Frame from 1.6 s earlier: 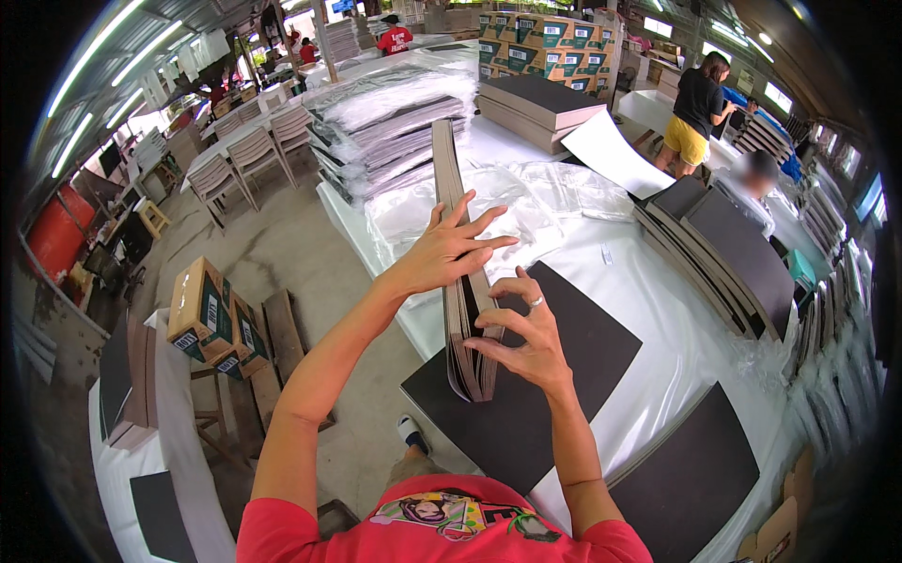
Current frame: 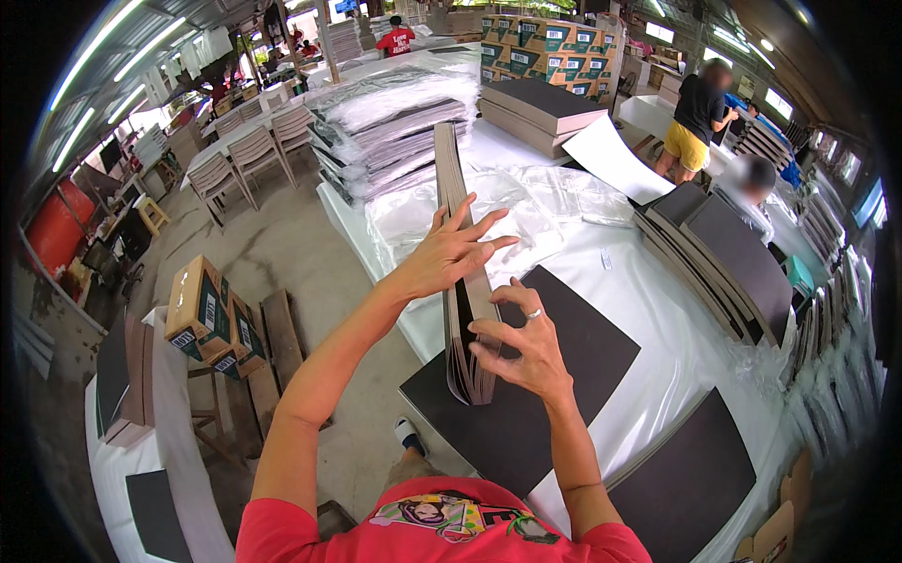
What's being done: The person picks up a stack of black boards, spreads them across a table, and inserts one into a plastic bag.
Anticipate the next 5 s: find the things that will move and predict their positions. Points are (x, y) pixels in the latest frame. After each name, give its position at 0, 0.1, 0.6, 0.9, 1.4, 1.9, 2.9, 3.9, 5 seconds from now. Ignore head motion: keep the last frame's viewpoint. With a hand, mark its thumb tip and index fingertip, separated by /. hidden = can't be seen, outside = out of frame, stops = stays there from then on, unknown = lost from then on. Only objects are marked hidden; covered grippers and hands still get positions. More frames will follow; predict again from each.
thick stack of black boards: (468, 281) (474, 278) (486, 269) (483, 270) (481, 270) (488, 268) (487, 269) (469, 267) (504, 252)
thin bunch of black boards: hidden hidden (424, 276) (417, 279) (453, 273) (459, 273) (459, 271) (455, 272) (401, 305)
left hand: (492, 255)/(512, 241) (484, 249)/(507, 233) (407, 255)/(374, 211) (401, 265)/(390, 217) (470, 244)/(463, 208) (478, 239)/(470, 205) (480, 239)/(471, 205) (467, 227)/(466, 206) (352, 305)/(364, 292)
right hand: (476, 351)/(476, 326) (483, 348)/(485, 321) (489, 328)/(499, 315) (487, 326)/(494, 316) (463, 359)/(493, 320) (470, 349)/(501, 315) (478, 348)/(500, 315) (464, 348)/(471, 321) (543, 276)/(559, 251)

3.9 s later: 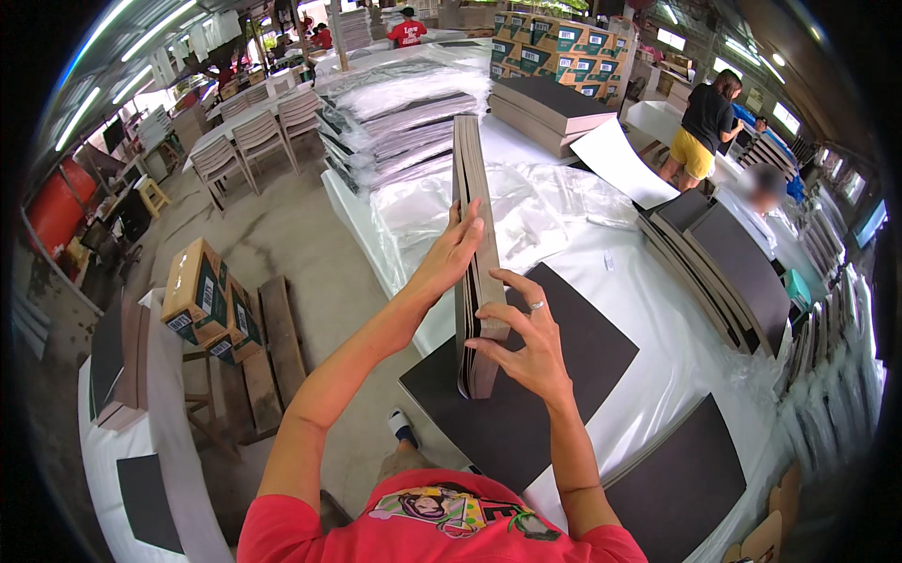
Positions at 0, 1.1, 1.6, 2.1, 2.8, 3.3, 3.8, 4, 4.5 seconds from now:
thick stack of black boards: (479, 260) (518, 247) (551, 236) (514, 247) (501, 276) (551, 273) (670, 446) (671, 500) (656, 506)
thin bunch of black boards: (461, 265) (404, 296) (465, 387) stops
left hand: (479, 220)/(477, 199) (357, 293)/(370, 281) (508, 470)/(513, 488) (455, 166)/(452, 144) (469, 195)/(484, 185) (463, 141)/(477, 147) (656, 328)/(648, 339) (675, 405)/(668, 420) (625, 422)/(641, 391)
right hand: (472, 341)/(480, 314) (552, 273)/(570, 249) (604, 290)/(622, 272) (566, 321)/(610, 293) (554, 341)/(586, 349) (604, 333)/(632, 339) (742, 493)/(722, 520) (743, 525)/(725, 547) (749, 514)/(754, 522)

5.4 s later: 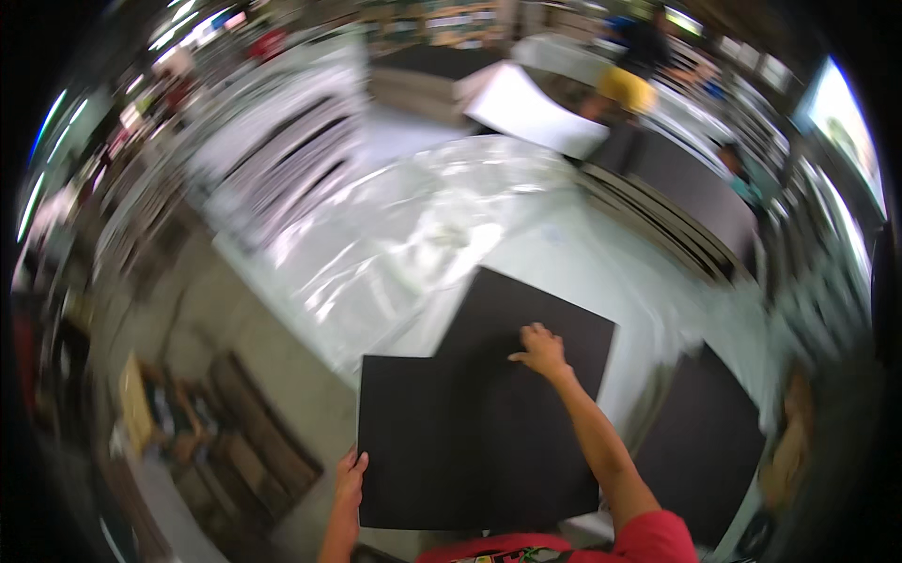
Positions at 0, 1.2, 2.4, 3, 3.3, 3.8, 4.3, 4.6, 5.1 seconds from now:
thin bunch of black boards: (472, 443) (486, 427) (536, 361) (510, 379) (431, 442) (304, 538) outside outside outside
thin black board: (524, 345) (487, 454) (568, 371) (531, 391) (428, 464) (294, 555) outside outside outside
left hand: (367, 453)/(367, 439) (415, 498)/(416, 489) (349, 420)/(334, 382) (391, 461)/(358, 432) (341, 528)/(336, 507) outside outside outside unknown
right hand: (511, 358)/(525, 339) (560, 328)/(566, 326) (660, 340)/(661, 313) (641, 358)/(639, 332) (547, 379)/(550, 364) (297, 460)/(303, 438) (212, 516)/(218, 513) (206, 544)/(209, 541) outside

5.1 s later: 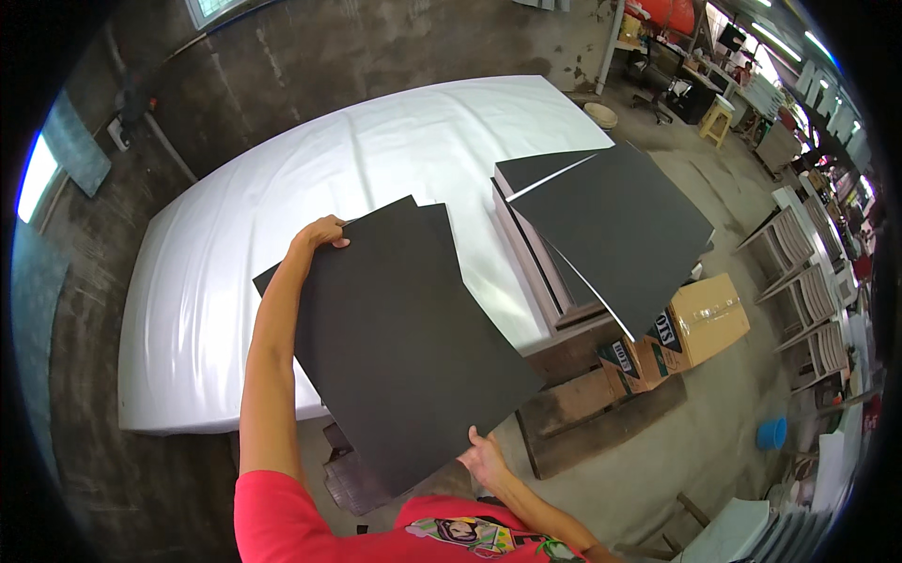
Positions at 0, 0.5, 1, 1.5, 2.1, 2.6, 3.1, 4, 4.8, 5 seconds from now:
thin bunch of black boards: (406, 345) (371, 313) (386, 284) (386, 284) (386, 284) (386, 284) (386, 284) hidden hidden hidden
thin black board: (406, 345) (371, 313) (386, 284) (386, 284) (386, 284) (386, 284) (386, 284) hidden hidden hidden
stack of black boards with white edge: (613, 232) (613, 232) (609, 234) (590, 223) (578, 226) (576, 247) (562, 287) (596, 401) hidden hidden
left hand: (344, 248)/(348, 236) (280, 304)/(273, 294) (496, 229)/(477, 225) (509, 210)/(496, 197) (520, 214)/(502, 203) (495, 203)/(490, 205) (481, 187)/(496, 209) (621, 283)/(618, 294) outside unknown
right hand: (469, 427)/(472, 417) (461, 320)/(465, 299) (632, 324)/(623, 335) (572, 297)/(565, 309) (698, 229)/(695, 239) (687, 297)/(689, 306) (678, 263)/(667, 282) (714, 436)/(685, 432) unknown

